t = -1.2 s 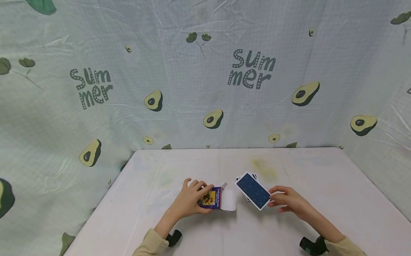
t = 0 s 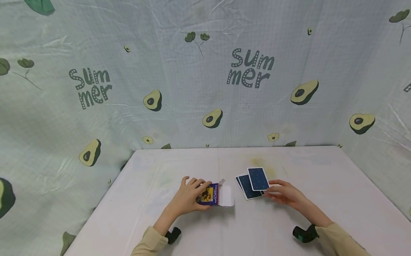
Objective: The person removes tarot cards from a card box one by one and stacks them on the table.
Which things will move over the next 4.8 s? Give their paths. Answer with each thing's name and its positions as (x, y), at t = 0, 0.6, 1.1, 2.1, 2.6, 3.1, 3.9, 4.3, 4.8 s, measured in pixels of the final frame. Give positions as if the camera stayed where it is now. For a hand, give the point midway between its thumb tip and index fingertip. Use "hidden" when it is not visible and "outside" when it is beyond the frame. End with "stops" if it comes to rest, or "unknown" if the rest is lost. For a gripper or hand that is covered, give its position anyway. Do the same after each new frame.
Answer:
blue-backed tarot card: (258, 178) (252, 180) (249, 183) stops
left hand: (209, 195) (209, 195) (207, 195) (208, 196) (209, 195) (209, 195) (204, 193) (202, 192) (202, 189)
right hand: (265, 185) (258, 186) (257, 187) (261, 189) (260, 191) (261, 192) (265, 184) stops

